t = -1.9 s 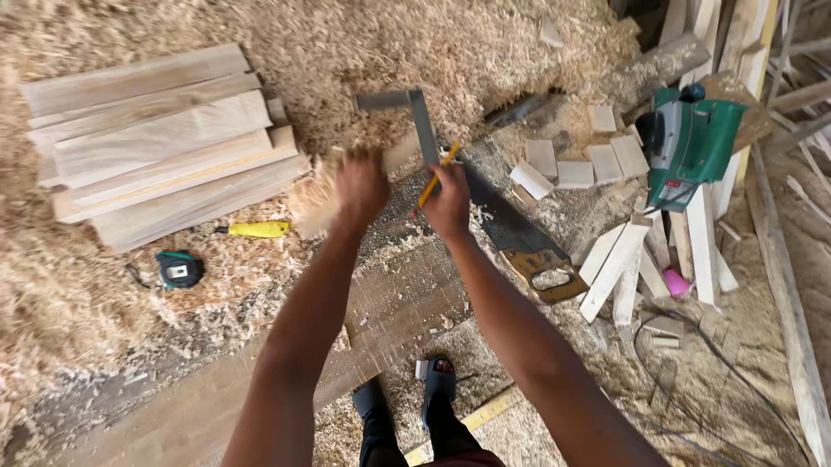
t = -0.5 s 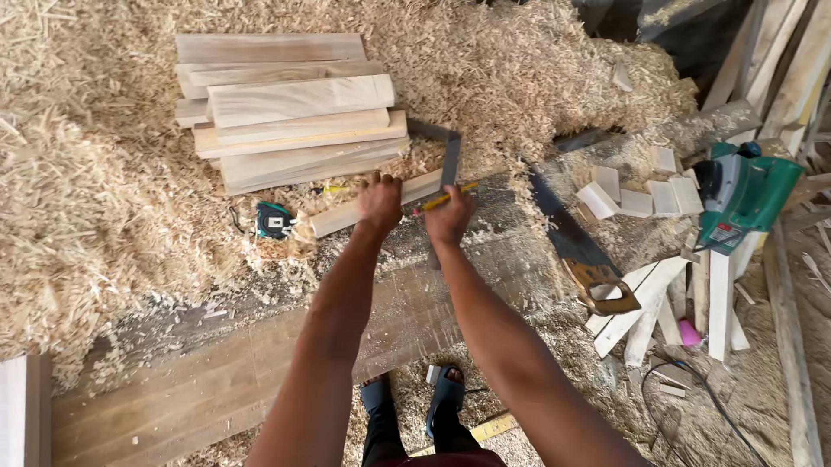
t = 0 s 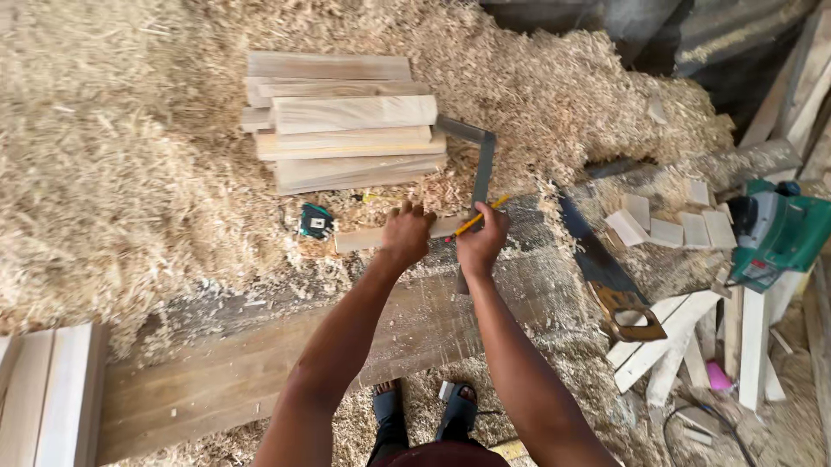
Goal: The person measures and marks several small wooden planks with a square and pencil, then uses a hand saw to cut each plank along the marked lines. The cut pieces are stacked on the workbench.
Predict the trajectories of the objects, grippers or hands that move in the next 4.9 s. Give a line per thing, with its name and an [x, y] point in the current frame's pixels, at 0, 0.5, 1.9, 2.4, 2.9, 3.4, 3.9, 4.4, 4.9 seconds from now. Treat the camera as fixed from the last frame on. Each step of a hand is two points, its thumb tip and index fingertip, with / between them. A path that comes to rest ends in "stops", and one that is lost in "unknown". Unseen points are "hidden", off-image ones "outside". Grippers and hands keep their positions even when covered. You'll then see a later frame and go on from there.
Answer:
metal try square: [482, 182] [289, 167] [244, 218] [260, 237] [267, 245] stops
yellow pencil: [478, 218] [314, 197] [244, 236] [235, 290] stops
short pale wooden plank: [400, 233] [330, 252] [279, 299] [268, 315] [357, 297] [494, 282] [506, 283] [499, 288] [494, 295]
hand saw with wooden handle: [601, 270] [601, 270] [601, 270] [601, 270] [601, 270] [601, 270] [606, 270] [627, 264] [620, 314]
left hand: [421, 239]/[431, 219] [351, 255]/[356, 241] [300, 290]/[301, 279] [296, 307]/[298, 284] [389, 298]/[400, 273] [508, 298]/[524, 264] [522, 300]/[535, 266] [523, 301]/[527, 267] [539, 266]/[532, 268]
right hand: [465, 216]/[477, 200] [320, 210]/[306, 189] [268, 251]/[261, 231] [292, 279]/[288, 260] [400, 263]/[399, 261] [548, 285]/[550, 270] [590, 309]/[611, 294] [636, 287]/[627, 289] [624, 379]/[628, 353]

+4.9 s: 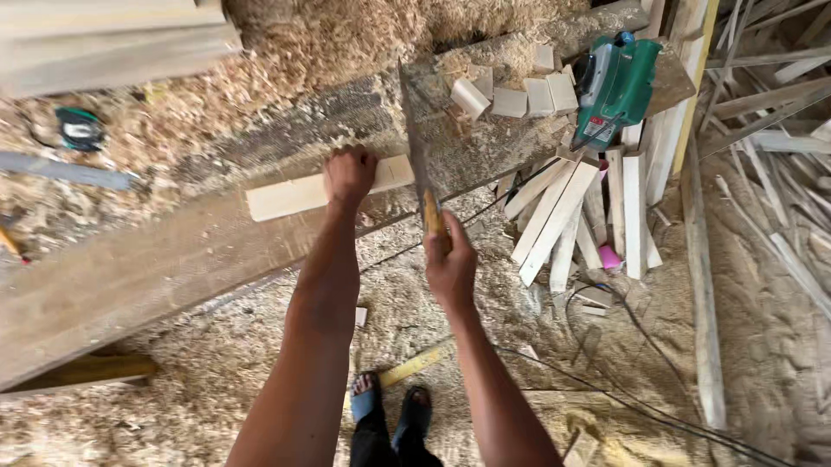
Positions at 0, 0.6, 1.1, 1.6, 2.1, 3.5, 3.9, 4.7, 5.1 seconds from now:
hand saw with wooden handle: [422, 169] [404, 190] [411, 210] [408, 194] [407, 192] [437, 276] [410, 192] [419, 223] [443, 280]
left hand: [371, 150]/[369, 155] [384, 156]/[369, 172] [383, 158]/[371, 171] [388, 160]/[373, 171] [391, 160]/[374, 170] [383, 155]/[373, 165] stops
right hand: [429, 230]/[440, 209] [427, 255]/[429, 234] [438, 278]/[443, 255] [437, 258]/[443, 236] [436, 245]/[439, 225] [487, 371]/[486, 338] [452, 276]/[454, 256] [454, 293]/[460, 265] [491, 375]/[495, 341]

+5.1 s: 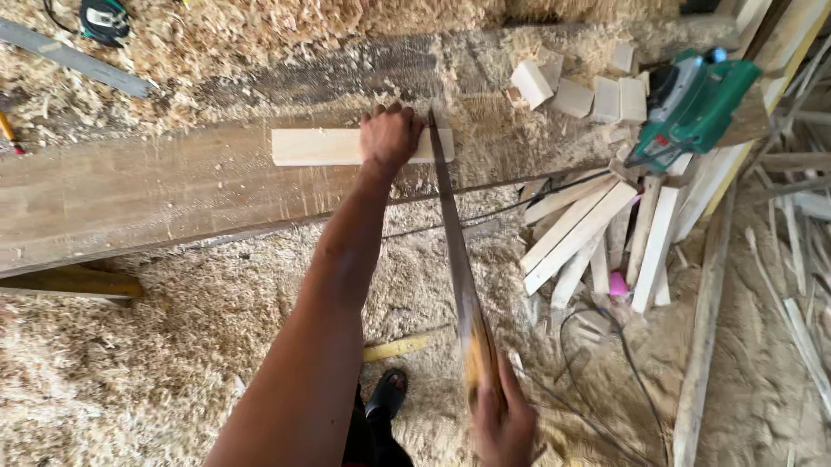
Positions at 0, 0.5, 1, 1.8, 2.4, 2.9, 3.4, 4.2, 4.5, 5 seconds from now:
hand saw with wooden handle: [458, 266] [456, 263] [452, 246] [442, 191] [450, 263] [453, 263] [455, 272] [443, 150] [448, 219] [446, 200]
right hand: [486, 375]/[498, 341] [488, 387]/[495, 358] [478, 357]/[492, 323] [465, 290]/[470, 270] [471, 364]/[485, 334] [472, 363]/[476, 334] [472, 374]/[483, 348] [462, 259]/[461, 255] [466, 321]/[472, 299] [461, 289]/[461, 272]

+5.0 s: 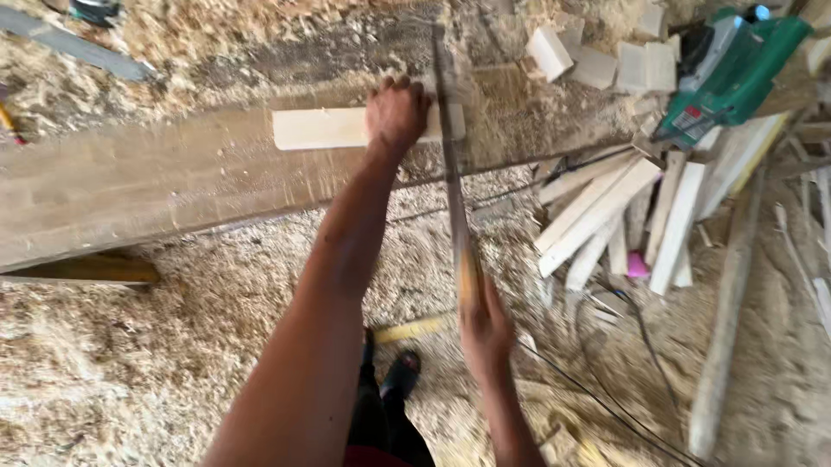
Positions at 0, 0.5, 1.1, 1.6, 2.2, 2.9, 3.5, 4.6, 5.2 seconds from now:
hand saw with wooden handle: [454, 184] [453, 177] [450, 104] [450, 112] [454, 205] [452, 201] [448, 106] [447, 98] [445, 100]
right hand: [471, 278]/[471, 260] [474, 275]/[477, 246] [462, 220]/[458, 225] [465, 220]/[462, 228] [477, 308]/[482, 284] [472, 301]/[478, 273] [461, 183]/[471, 164] [469, 204]/[465, 199] [466, 179]/[474, 160]

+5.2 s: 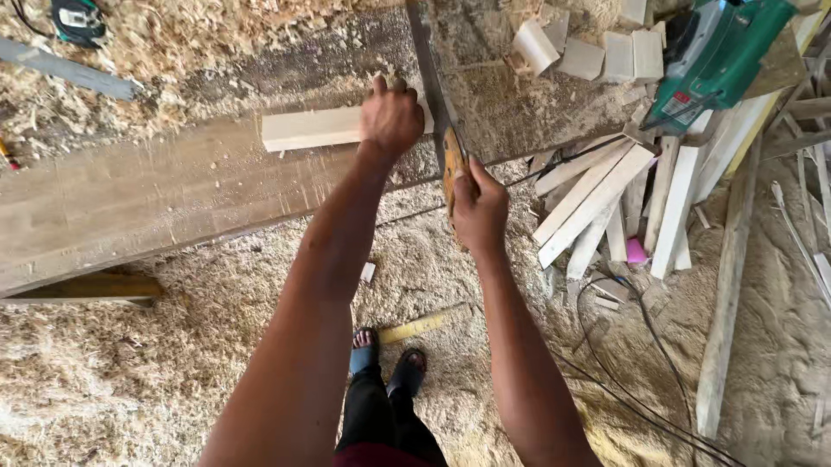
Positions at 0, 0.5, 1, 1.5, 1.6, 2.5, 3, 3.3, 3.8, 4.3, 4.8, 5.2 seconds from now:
short pale wooden plank: [357, 125] [353, 105] [353, 105] [355, 103] [354, 103] [353, 105] [344, 108] [344, 108] [343, 131] [348, 134] [347, 137] [157, 107]
hand saw with wooden handle: [436, 101] [459, 214] [460, 226] [452, 204] [447, 176] [450, 205] [443, 185] [432, 104] [498, 74] [497, 84] stops
small wooden offcut block: hidden hidden hidden hidden hidden hidden [454, 64] [454, 64] [509, 41] [500, 47] stops
left hand: [410, 111]/[403, 111] [403, 81]/[400, 93] [400, 73]/[396, 87] [400, 73]/[397, 86] [405, 72]/[400, 86] [408, 66]/[400, 72] [410, 70]/[405, 73] [413, 74]/[402, 82] [404, 111]/[396, 95] [375, 153]/[370, 108] [382, 153]/[383, 105] [221, 121]/[194, 66]
right hand: [461, 178]/[468, 158] [497, 321]/[499, 295] [490, 321]/[496, 293] [493, 321]/[493, 297] [481, 276]/[482, 256] [479, 294]/[479, 272] [472, 277]/[477, 252] [460, 166]/[462, 150] [495, 132]/[504, 105] [418, 144]/[402, 92] [415, 146]/[399, 99] [266, 91]/[223, 43]

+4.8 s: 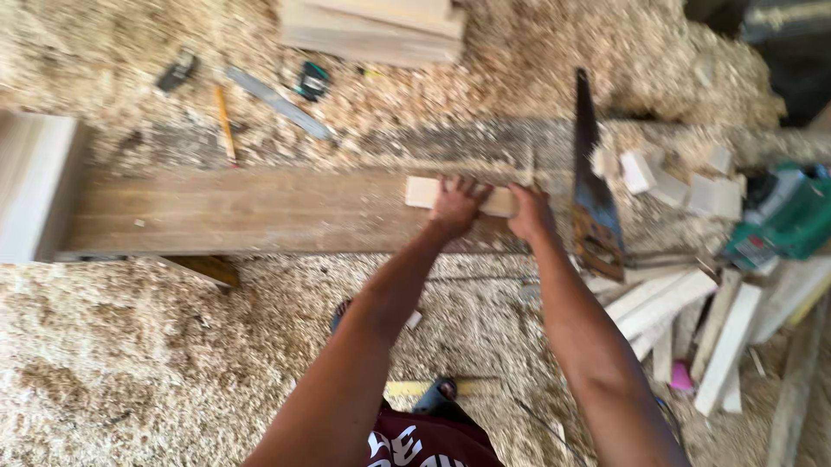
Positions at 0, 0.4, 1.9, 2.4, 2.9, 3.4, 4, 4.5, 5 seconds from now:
short pale wooden plank: [464, 197] [345, 145] [25, 181] [40, 167] [40, 167] [40, 167] [40, 167] hidden hidden
short pale wooden plank: [383, 10] [383, 10] [383, 10] [383, 10] [383, 10] outside [414, 59] [459, 166] [471, 207]
left hand: [482, 216]/[495, 180] [376, 163]/[373, 122] [90, 179]/[46, 153] [192, 95]/[166, 51] [377, 41]/outside [426, 19]/outside [455, 83]/[474, 52] [499, 189]/[518, 160] [508, 223]/[524, 195]
right hand: [510, 217]/[507, 178] [413, 149]/[396, 111] [88, 145]/[45, 112] [183, 83]/[165, 42] [382, 27]/outside [441, 25]/outside [478, 87]/[478, 48] [519, 193]/[524, 162] [526, 225]/[530, 197]

